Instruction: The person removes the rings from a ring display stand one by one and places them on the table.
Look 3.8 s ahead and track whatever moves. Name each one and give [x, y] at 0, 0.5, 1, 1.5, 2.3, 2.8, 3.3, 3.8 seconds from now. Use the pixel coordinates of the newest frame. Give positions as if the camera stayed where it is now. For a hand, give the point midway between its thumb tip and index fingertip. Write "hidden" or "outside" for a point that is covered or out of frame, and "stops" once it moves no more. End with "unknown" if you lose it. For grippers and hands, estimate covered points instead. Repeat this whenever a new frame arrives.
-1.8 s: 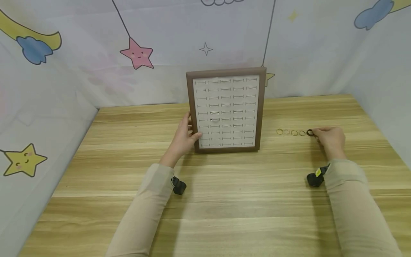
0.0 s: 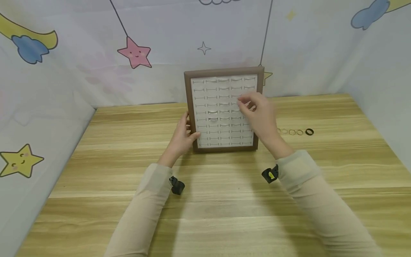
thin silver ring: [213, 119] [213, 119] [213, 118] [213, 118] [213, 118] [214, 117] [219, 116] [237, 106]
right hand: [235, 102] [213, 117] [209, 120] [209, 121] [211, 121] [212, 120] [217, 116] [234, 104]

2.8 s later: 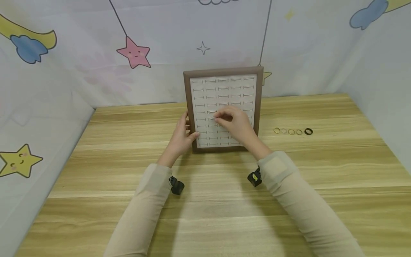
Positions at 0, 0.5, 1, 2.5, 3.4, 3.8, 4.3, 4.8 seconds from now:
thin silver ring: [213, 117] [218, 116] [236, 105] [309, 106] [317, 129] [317, 133] [318, 133] hidden
right hand: [212, 119] [216, 116] [233, 104] [305, 103] [313, 128] stops

